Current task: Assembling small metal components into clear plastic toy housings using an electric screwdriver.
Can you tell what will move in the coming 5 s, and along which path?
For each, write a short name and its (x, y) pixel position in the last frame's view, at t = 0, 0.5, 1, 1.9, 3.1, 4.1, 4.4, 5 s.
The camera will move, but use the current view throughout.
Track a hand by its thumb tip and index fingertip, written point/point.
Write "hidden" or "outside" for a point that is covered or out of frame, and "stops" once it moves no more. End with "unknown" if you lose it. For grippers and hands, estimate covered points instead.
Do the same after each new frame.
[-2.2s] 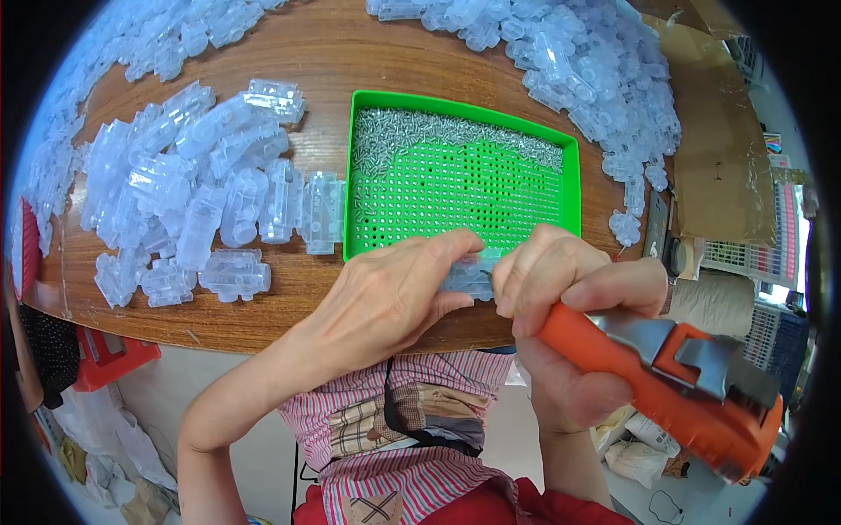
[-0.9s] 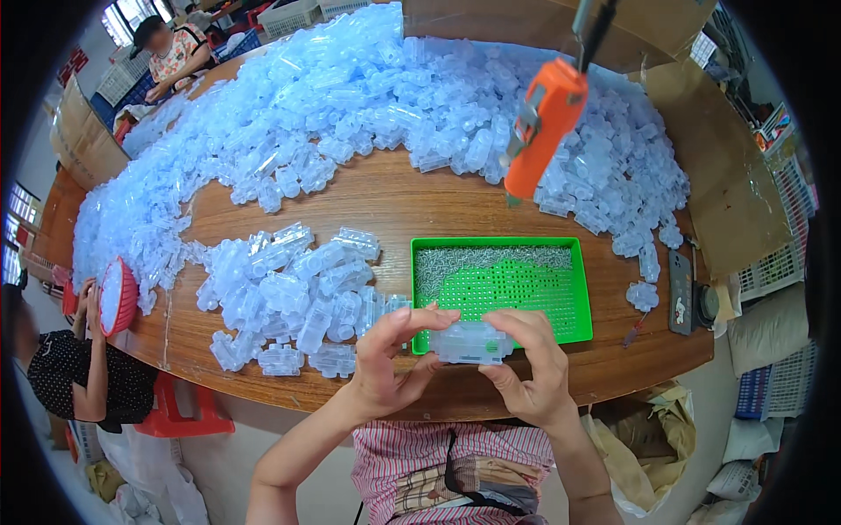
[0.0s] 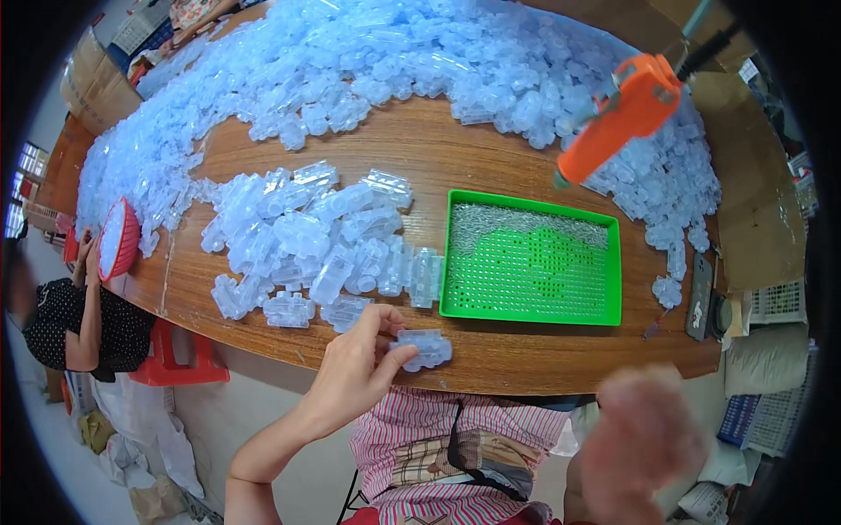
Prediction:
clear plastic housing: (422, 349) (435, 338) (435, 338) (435, 338) (447, 340) (454, 335) stops
clear plastic housing: (331, 273) (372, 303) (430, 344) (514, 366) (523, 351) (512, 342) stops
clear plastic housing: (367, 265) (367, 265) (367, 265) (367, 265) (367, 265) hidden hidden (488, 358)
left hand: (410, 353)/(395, 322) (396, 314)/(366, 294) (417, 365)/(413, 320) (490, 385)/(512, 328) (431, 381)/(428, 326) (380, 274)/(378, 235) (375, 279)/(376, 263) (498, 385)/(511, 331)
right hand: (603, 483)/(647, 439) outside (480, 382)/(504, 308) (535, 378)/(542, 353) (522, 364)/(537, 346) (536, 347)/(551, 346) (537, 349)/(549, 349) (473, 394)/(504, 322)

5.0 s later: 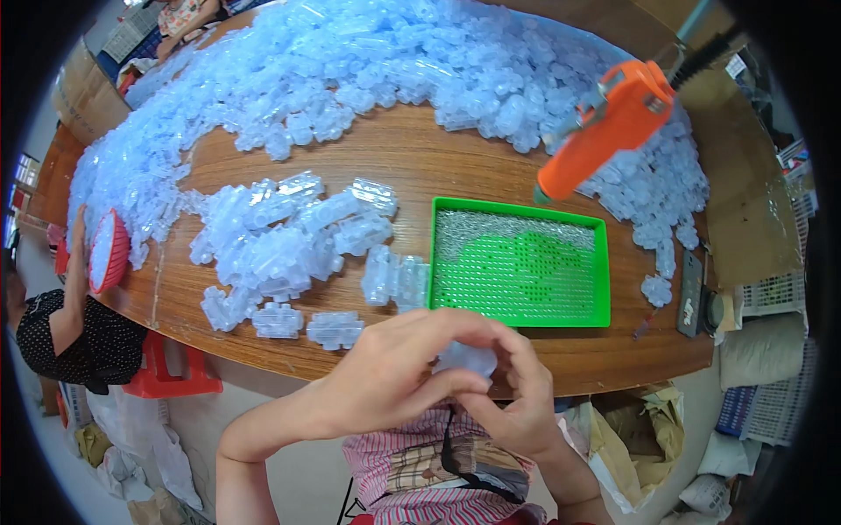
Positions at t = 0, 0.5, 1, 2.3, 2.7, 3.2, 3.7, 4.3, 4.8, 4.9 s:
clear plastic housing: (465, 360) (564, 354) (539, 343) stops
handful of small metal screws: hidden hidden hidden hidden hidden hidden (494, 282) (470, 294) (479, 315) (483, 316)
left hand: (475, 384)/(483, 331) (401, 363)/(419, 308) (421, 366)/(419, 319) (365, 289)/(385, 265) (424, 304)/(422, 272) (399, 251)/(407, 231) (457, 234)/(517, 219) (447, 224)/(496, 198) (460, 242)/(526, 228) (462, 242)/(527, 228)
right hand: (453, 395)/(478, 324) (564, 363)/(580, 338) (538, 353)/(561, 337) (507, 255)/(506, 219) (468, 255)/(463, 218) (481, 259)/(481, 250) (497, 289)/(490, 278) (553, 247)/(544, 233) (501, 302)/(489, 292) (501, 312)/(494, 297)

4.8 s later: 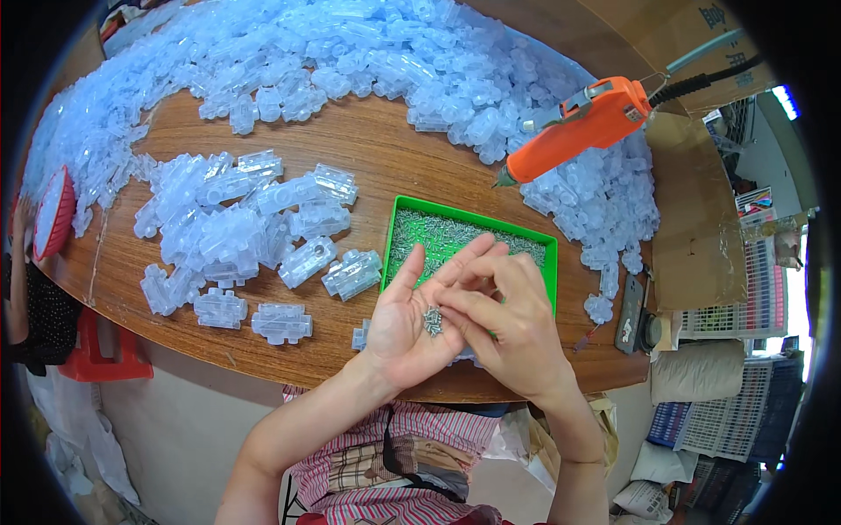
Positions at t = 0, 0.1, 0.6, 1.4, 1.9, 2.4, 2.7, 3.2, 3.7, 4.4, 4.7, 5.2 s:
handful of small metal screws: (432, 320) (436, 321) (428, 312) (448, 409) (443, 399) (458, 405) (456, 406) (418, 407) (421, 406) (432, 387) (422, 389) (406, 392)
left hand: (421, 245)/(487, 239) (423, 246)/(487, 239) (425, 240)/(442, 250) (461, 369)/(487, 372) (455, 358)/(479, 357) (461, 354)/(505, 363) (460, 357)/(502, 369) (419, 366)/(456, 367) (423, 364)/(462, 365) (422, 337)/(465, 332) (447, 359)/(462, 358) (463, 385)/(477, 387)
right hand: (457, 309)/(448, 298) (457, 319)/(452, 304) (533, 305)/(535, 298) (516, 362)/(528, 347) (515, 360)/(525, 346) (494, 393)/(499, 376) (487, 393)/(492, 380) (499, 370)/(503, 361) (497, 373)/(499, 362) (458, 402)/(471, 391) (479, 376)/(491, 370) (493, 380)/(499, 374)

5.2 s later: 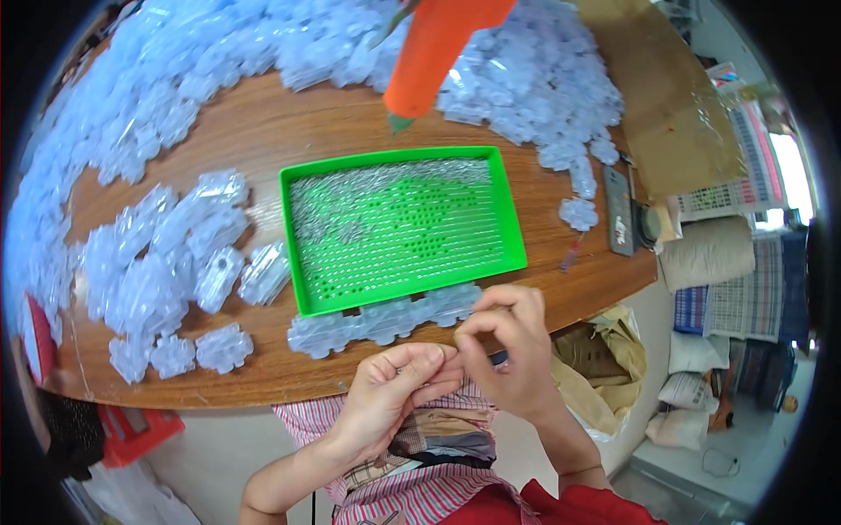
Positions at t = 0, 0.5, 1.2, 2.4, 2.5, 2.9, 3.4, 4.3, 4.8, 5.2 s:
handful of small metal screws: (364, 380) (349, 387) (383, 381) (363, 391) (362, 390) (365, 390) (370, 390) hidden hidden hidden
left hand: (430, 353)/(451, 348) (338, 335)/(390, 331) (351, 321)/(425, 310) (354, 346)/(401, 334) (353, 345)/(400, 331) unknown
right hand: (463, 338)/(467, 330) (443, 318)/(444, 306) (431, 373)/(426, 354) (433, 321)/(433, 311) (433, 320)/(434, 311) (434, 321)/(435, 311) (427, 370)/(420, 353) (442, 373)/(426, 349) (427, 375)/(427, 356) (421, 359)/(419, 348)

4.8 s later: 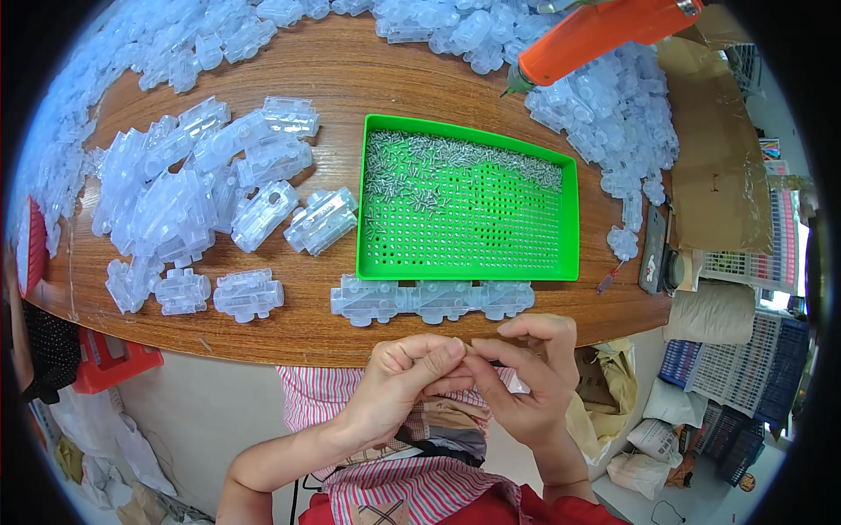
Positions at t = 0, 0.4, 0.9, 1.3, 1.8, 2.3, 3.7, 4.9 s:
handful of small metal screws: hidden hidden hidden hidden (404, 382) (397, 385) (383, 380) (383, 377)
left hand: (445, 345)/(469, 350) (441, 338)/(467, 350) (390, 328)/(430, 346) (391, 328)/(434, 338) (383, 314)/(463, 321) (383, 324)/(444, 321) (352, 305)/(441, 304) (373, 313)/(435, 299)
right hand: (470, 366)/(478, 347) (463, 348)/(467, 338) (461, 321)/(462, 310) (471, 318)/(475, 308) (444, 364)/(445, 345) (443, 350)/(448, 341) (421, 371)/(411, 351) (419, 365)/(417, 350)

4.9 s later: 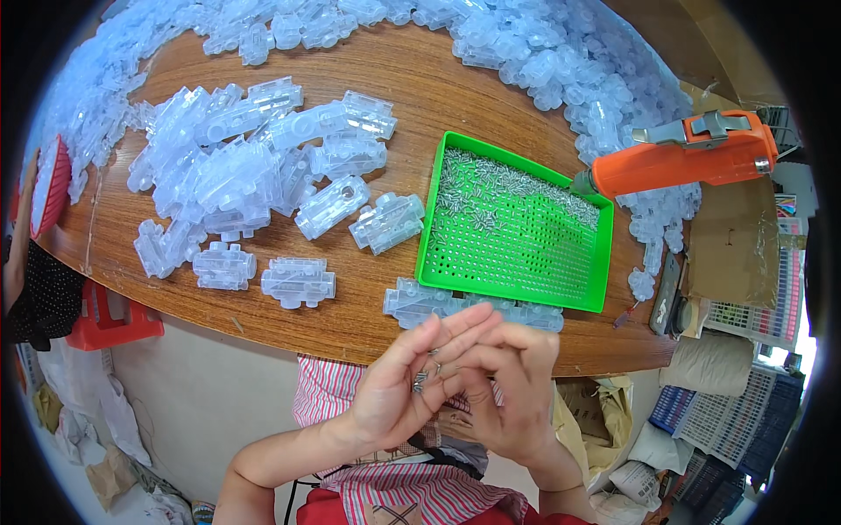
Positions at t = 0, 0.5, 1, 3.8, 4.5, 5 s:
handful of small metal screws: (422, 379) (368, 383) (376, 382) (368, 387) (375, 390) (358, 393)
left hand: (425, 316)/(478, 312) (377, 331)/(426, 328) (375, 318)/(435, 318) (347, 308)/(436, 317) (362, 322)/(432, 321) (357, 334)/(412, 333)
right hand: (459, 371)/(462, 356) (462, 319)/(461, 310) (476, 330)/(473, 315) (426, 368)/(416, 360) (420, 365)/(427, 348) (415, 315)/(414, 305)

